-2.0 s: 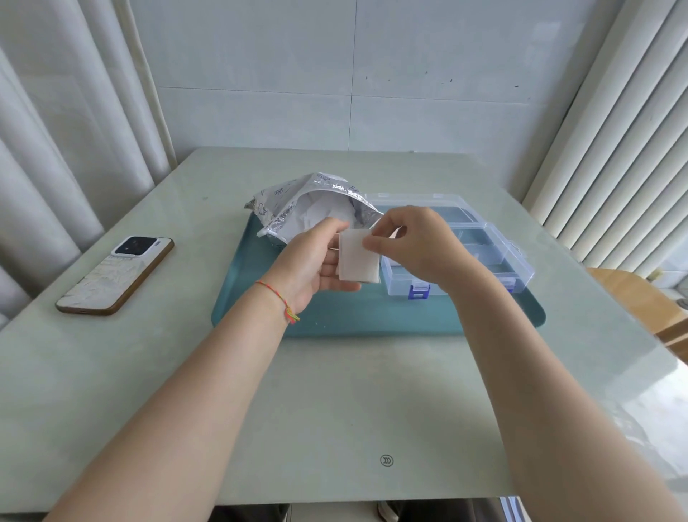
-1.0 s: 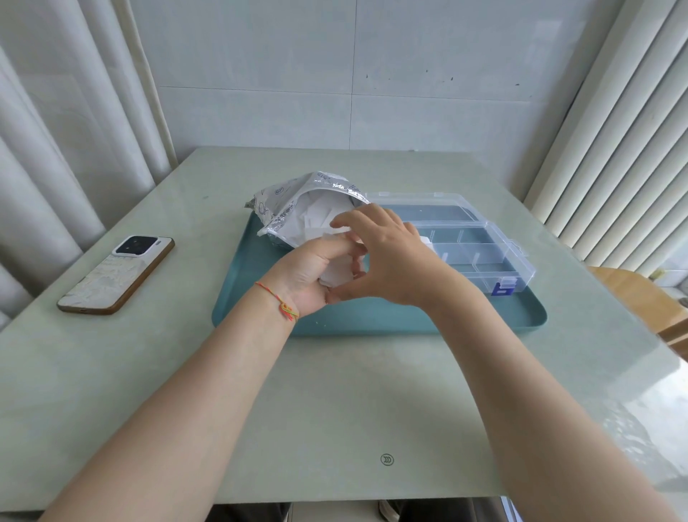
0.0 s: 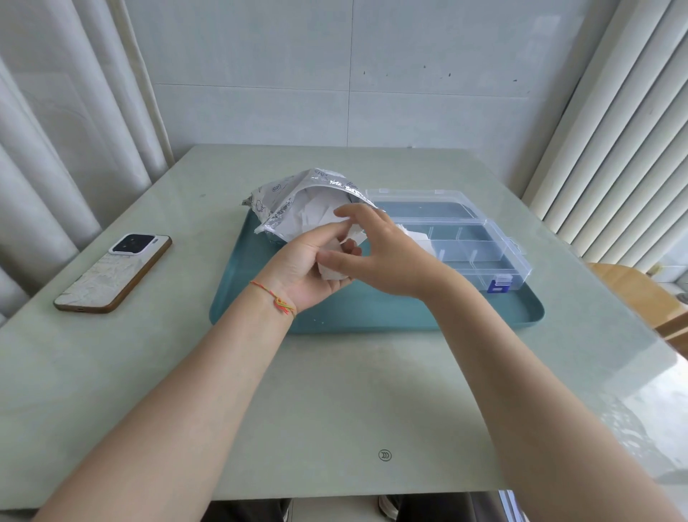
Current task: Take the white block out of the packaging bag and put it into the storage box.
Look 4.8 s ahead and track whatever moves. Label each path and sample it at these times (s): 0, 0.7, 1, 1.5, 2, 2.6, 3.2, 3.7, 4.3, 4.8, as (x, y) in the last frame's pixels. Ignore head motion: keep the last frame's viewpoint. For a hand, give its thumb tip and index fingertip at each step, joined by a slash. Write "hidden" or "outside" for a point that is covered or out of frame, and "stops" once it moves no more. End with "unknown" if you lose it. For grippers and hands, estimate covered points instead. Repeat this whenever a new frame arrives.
stack of white square pads: (332, 262) (332, 258) (347, 231) (439, 191) (423, 232) (422, 249) hidden hidden hidden hidden
left hand: (354, 224)/(354, 227) (350, 223)/(349, 224) (362, 170)/(391, 201) (408, 180)/(410, 198) (393, 227)/(404, 220) (400, 238)/(409, 239) (374, 219)/(374, 228) (309, 253)/(308, 239) (315, 220)/(315, 240) (311, 226)/(318, 231)
right hand: (319, 254)/(331, 209) (340, 230)/(338, 202) (362, 215)/(349, 221) (448, 177)/(449, 176) (428, 223)/(431, 220) (415, 237)/(425, 240) (409, 206)/(390, 212) (347, 254)/(332, 223) (348, 220)/(354, 232) (354, 216)/(355, 228)

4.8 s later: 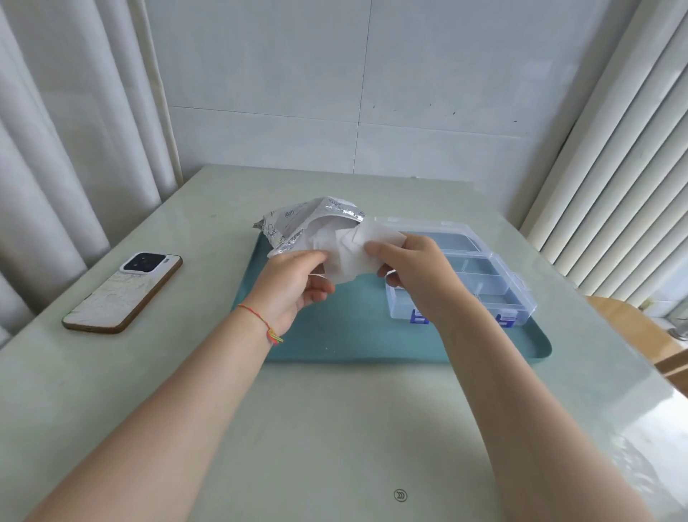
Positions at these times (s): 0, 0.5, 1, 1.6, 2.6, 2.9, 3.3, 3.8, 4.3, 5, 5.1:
stack of white square pads: (355, 250) (354, 254) (353, 252) (342, 253) (308, 268) (310, 266) (331, 261) (319, 272) (324, 260) (319, 287) (319, 287)
left hand: (326, 254)/(333, 260) (333, 252)/(338, 259) (335, 240)/(352, 253) (332, 256)/(347, 261) (301, 263)/(292, 283) (303, 260)/(300, 279) (317, 267)/(331, 266) (309, 276)/(329, 273) (313, 253)/(331, 256) (342, 265)/(344, 262) (345, 267)/(351, 259)
right hand: (369, 247)/(369, 258) (368, 249)/(382, 267) (356, 253)/(372, 263) (361, 252)/(363, 261) (339, 261)/(362, 247) (353, 255)/(353, 257) (359, 253)/(359, 252) (348, 284)/(353, 259) (361, 240)/(358, 247) (304, 318)/(303, 238) (306, 311)/(306, 244)

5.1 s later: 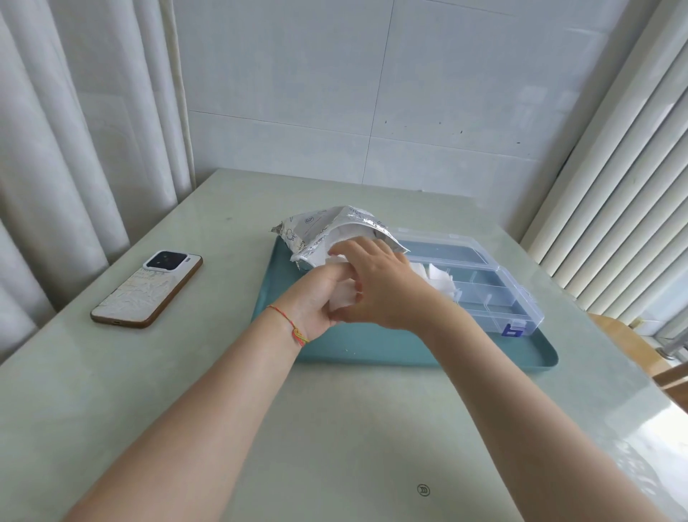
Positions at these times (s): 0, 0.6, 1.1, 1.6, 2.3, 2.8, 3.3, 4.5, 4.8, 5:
stack of white square pads: (342, 291) (381, 267) (415, 246) (443, 270) (442, 283) hidden hidden hidden hidden hidden
left hand: (368, 272)/(374, 265) (370, 278)/(366, 266) (444, 277)/(449, 264) (424, 261)/(430, 252) (435, 264)/(424, 284) (441, 272)/(431, 285) (340, 270)/(341, 278) (374, 253)/(376, 256) (362, 267)/(366, 270) (366, 269)/(385, 270)
right hand: (329, 313)/(330, 249) (331, 308)/(319, 236) (427, 250)/(420, 250) (455, 263)/(454, 255) (451, 277)/(440, 278) (462, 252)/(445, 257) (360, 266)/(351, 237) (393, 259)/(402, 270) (407, 256)/(407, 266) (392, 267)/(396, 278)

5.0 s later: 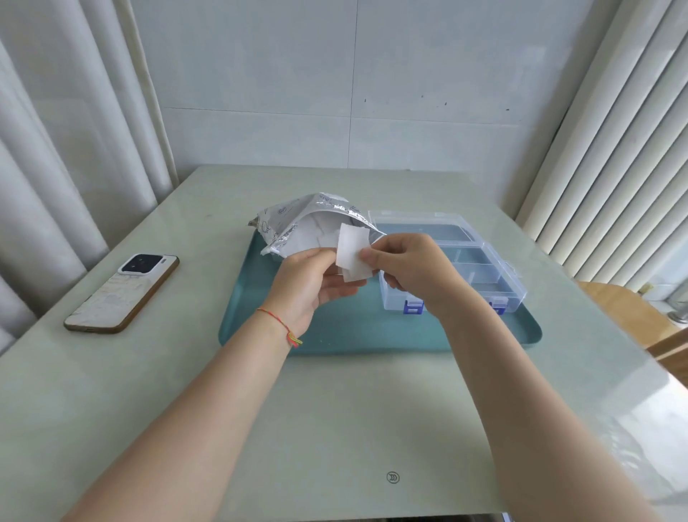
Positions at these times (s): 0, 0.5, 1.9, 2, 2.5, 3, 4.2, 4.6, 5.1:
stack of white square pads: (353, 254) (345, 275) (337, 285) (338, 285) (333, 253) (435, 207) hidden hidden hidden
left hand: (336, 258)/(357, 256) (345, 265)/(365, 258) (366, 273)/(367, 264) (365, 272)/(369, 267) (370, 283)/(358, 268) (413, 256)/(418, 246) (394, 234)/(387, 251) (296, 264)/(299, 264) (296, 265)/(285, 273)
right hand: (362, 253)/(367, 264) (329, 304)/(340, 241) (334, 303)/(326, 250) (336, 303)/(326, 244) (348, 274)/(342, 232) (447, 206)/(448, 205) (407, 224)/(409, 237) (349, 261)/(345, 224) (354, 243)/(343, 231)

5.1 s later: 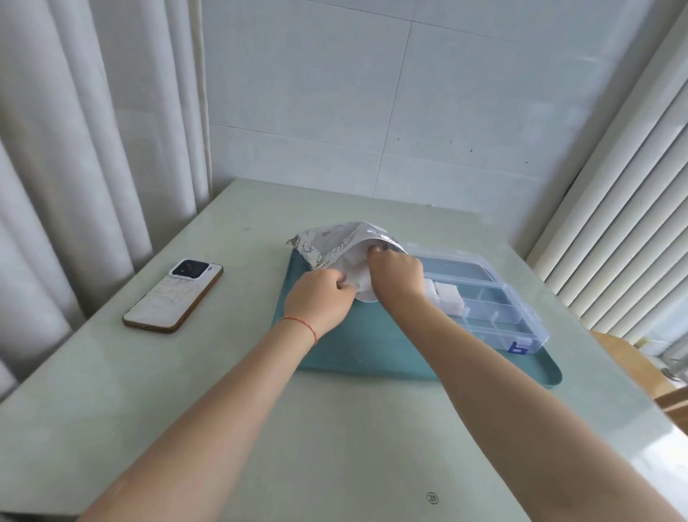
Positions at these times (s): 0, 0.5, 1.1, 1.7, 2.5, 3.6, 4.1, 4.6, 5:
stack of white square pads: hidden (406, 268) (423, 280) (411, 298) (405, 287) (407, 282) (408, 278) (400, 283) (400, 283)
left hand: (341, 288)/(332, 295) (361, 283)/(367, 294) (389, 281)/(391, 289) (394, 291)/(407, 289) (393, 290)/(404, 283) (398, 305)/(409, 281) (389, 302)/(407, 284) (391, 288)/(404, 281) (385, 285)/(402, 281)
right hand: (391, 273)/(381, 260) (411, 266)/(423, 280) (429, 276)/(426, 286) (413, 289)/(428, 302) (420, 287)/(423, 298) (427, 277)/(428, 289) (434, 270)/(432, 283) (418, 279)/(424, 291) (416, 275)/(422, 289)

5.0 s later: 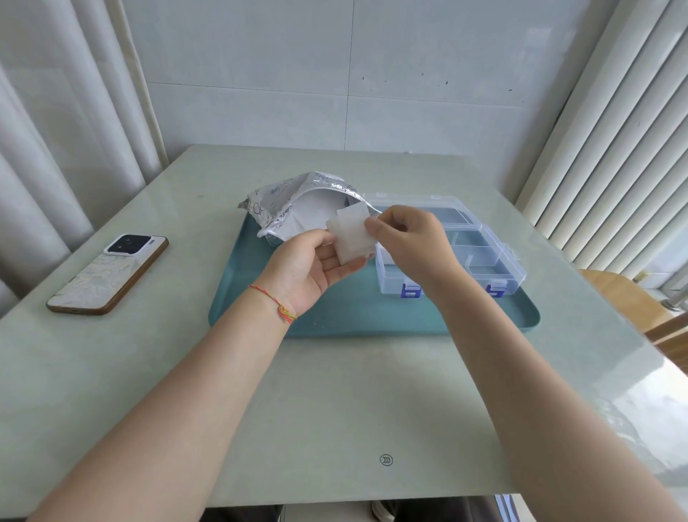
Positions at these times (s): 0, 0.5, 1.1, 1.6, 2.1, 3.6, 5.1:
stack of white square pads: (353, 234) (349, 238) (358, 246) (430, 200) (420, 235) hidden hidden
left hand: (337, 238)/(357, 231) (348, 236)/(360, 235) (356, 240)/(361, 238) (420, 201)/(423, 198) (393, 220)/(404, 215) (279, 228)/(286, 219) (325, 225)/(340, 227)
right hand: (370, 222)/(376, 237) (359, 236)/(369, 242) (338, 269)/(349, 212) (437, 195)/(444, 199) (425, 228)/(433, 226) (333, 226)/(339, 201) (397, 225)/(399, 230)

